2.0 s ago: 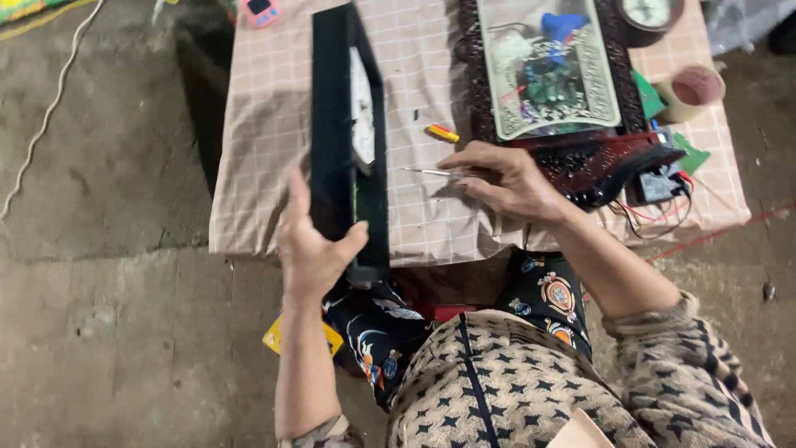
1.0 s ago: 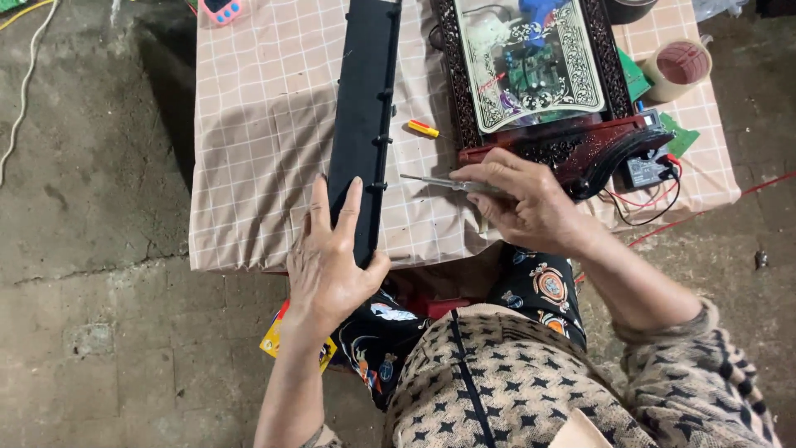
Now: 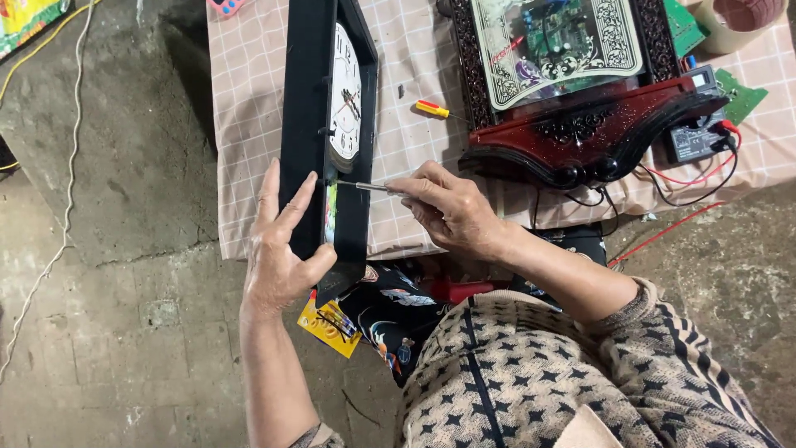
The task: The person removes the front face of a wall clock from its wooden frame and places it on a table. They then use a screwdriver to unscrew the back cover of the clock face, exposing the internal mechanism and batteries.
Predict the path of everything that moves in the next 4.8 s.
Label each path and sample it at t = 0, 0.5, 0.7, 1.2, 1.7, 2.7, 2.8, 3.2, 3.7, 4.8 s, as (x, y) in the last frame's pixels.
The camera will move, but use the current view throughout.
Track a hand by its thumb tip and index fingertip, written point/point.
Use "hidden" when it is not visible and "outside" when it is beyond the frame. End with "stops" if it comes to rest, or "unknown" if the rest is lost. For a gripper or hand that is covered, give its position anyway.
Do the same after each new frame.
black plastic clock housing: (330, 139) (329, 139) (327, 138) (322, 144) (334, 126) (352, 169) (348, 170) (357, 176) (354, 188) (352, 187)
thin silver screwdriver: (386, 188) (382, 189) (380, 190) (394, 186) (420, 165) (415, 173) (429, 190) (405, 227) (379, 230) (377, 225)
left hand: (328, 246)/(316, 174) (330, 246)/(319, 172) (335, 248)/(320, 177) (350, 247)/(329, 176) (330, 249)/(335, 190) (389, 222)/(379, 213) (385, 219)/(379, 211) (396, 221)/(390, 220) (390, 220)/(382, 221) (397, 236)/(405, 242)
right hand: (405, 195)/(389, 185) (405, 196)/(388, 186) (408, 196)/(389, 186) (419, 190)/(405, 185) (436, 171)/(419, 167) (417, 182)/(397, 179) (434, 201)/(413, 184) (410, 228)/(393, 233) (389, 219)/(387, 226) (383, 215)/(382, 218)

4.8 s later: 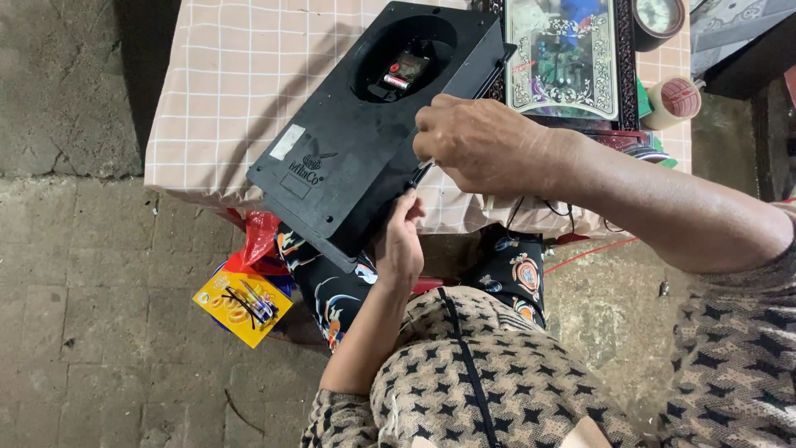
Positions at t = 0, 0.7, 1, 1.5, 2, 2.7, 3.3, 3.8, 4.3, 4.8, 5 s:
thin silver screwdriver: (428, 165) hidden hidden hidden (427, 184) (434, 169) (418, 183) (421, 170) (416, 179) stops
left hand: (414, 193)/(418, 202) (412, 193)/(422, 192) (412, 193)/(423, 192) (416, 192)/(425, 194) (424, 195)/(435, 201) (416, 193)/(427, 195) (411, 198)/(422, 201) (406, 193)/(422, 200) (412, 194)/(424, 197) (418, 199)/(432, 212) (418, 196)/(434, 210)
right hand: (440, 155)/(436, 159) (440, 172)/(435, 171) (441, 168)/(433, 168) (435, 161)/(433, 173) (427, 166)/(438, 167) (444, 170)/(434, 168) (443, 169)/(453, 174) (441, 162)/(457, 159) (437, 154)/(449, 166) (438, 166)/(446, 180) (442, 169)/(451, 176)

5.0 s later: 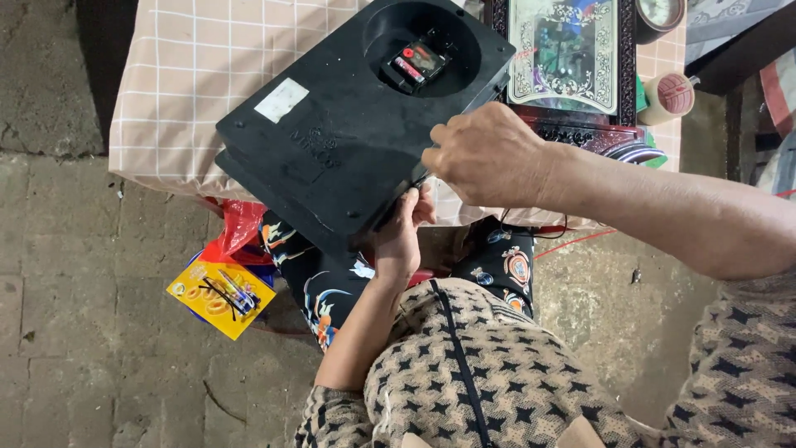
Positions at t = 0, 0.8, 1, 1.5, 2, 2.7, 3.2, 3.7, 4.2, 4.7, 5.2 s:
thin silver screwdriver: (422, 174) (423, 176) (421, 174) hidden hidden (438, 171) (427, 174) (430, 168) (425, 174) (434, 178) (440, 129)
left hand: (417, 188)/(434, 204) (412, 184)/(429, 199) (408, 188)/(425, 186) (414, 186)/(430, 193) (425, 185)/(441, 209) (416, 193)/(433, 194) (419, 186)/(434, 207) (417, 181)/(434, 206) (418, 186)/(436, 208) (422, 184)/(439, 203) (405, 171)/(420, 194)
right hand: (448, 162)/(457, 170) (454, 158)/(457, 167) (457, 156)/(460, 167) (458, 155)/(458, 170) (459, 170)/(460, 178) (444, 159)/(456, 169) (462, 170)/(455, 173) (467, 161)/(466, 170) (463, 177)/(460, 180) (459, 177)/(472, 176) (445, 118)/(475, 127)

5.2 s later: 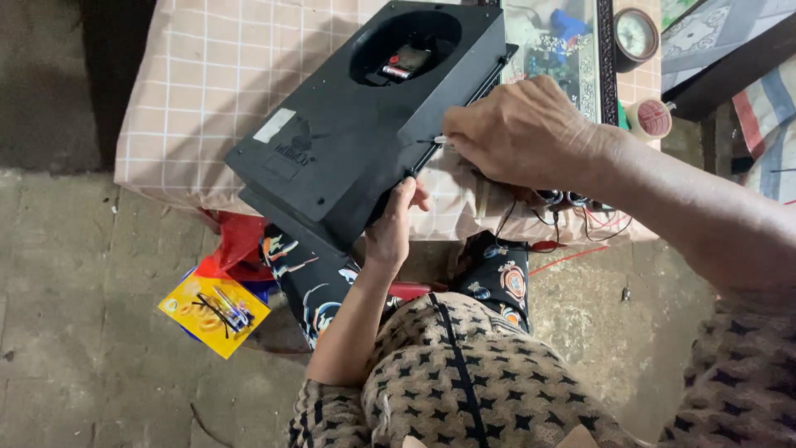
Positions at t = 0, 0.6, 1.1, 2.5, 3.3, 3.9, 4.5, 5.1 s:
black plastic clock housing: (369, 122) (367, 136) (328, 101) (320, 100) (320, 97) (318, 96) (320, 99) (327, 87)
thin silver screwdriver: (445, 139) (490, 111) (446, 90) (393, 159) stops
left hand: (410, 180)/(424, 203) (398, 200)/(415, 209) (360, 163)/(376, 172) (363, 164)/(380, 177) (365, 166)/(380, 178) (368, 168)/(382, 180) (369, 167)/(385, 180) (372, 160)/(384, 177)
right hand: (450, 129)/(478, 138) (475, 112)/(474, 112) (418, 84)/(424, 80) (405, 165)/(399, 164) (399, 168)/(410, 172) (404, 163)/(416, 164) (403, 165)/(415, 169) (417, 153)/(407, 161)

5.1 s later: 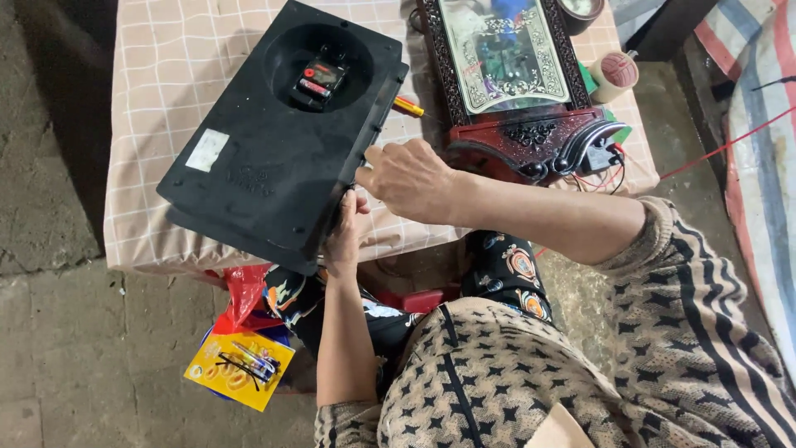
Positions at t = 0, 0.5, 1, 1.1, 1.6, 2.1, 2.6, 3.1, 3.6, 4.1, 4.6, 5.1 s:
left hand: (348, 188)/(365, 201) (351, 192)/(365, 201) (354, 195)/(368, 203) (355, 194)/(368, 203) (353, 194)/(368, 202) (348, 195)/(366, 207) (352, 194)/(365, 199) (349, 192)/(366, 197) (356, 193)/(369, 197) (353, 183)/(367, 191) (364, 192)/(375, 196) (358, 189)/(370, 193)
right hand: (388, 172)/(381, 182) (392, 175)/(386, 176) (387, 177)/(390, 180) (385, 179)/(388, 179) (378, 176)/(379, 182) (360, 160)/(383, 168) (369, 169)/(373, 170) (378, 180)/(387, 185) (357, 174)/(373, 175) (368, 173)/(375, 167) (378, 173)/(389, 175) (381, 181)/(387, 186)

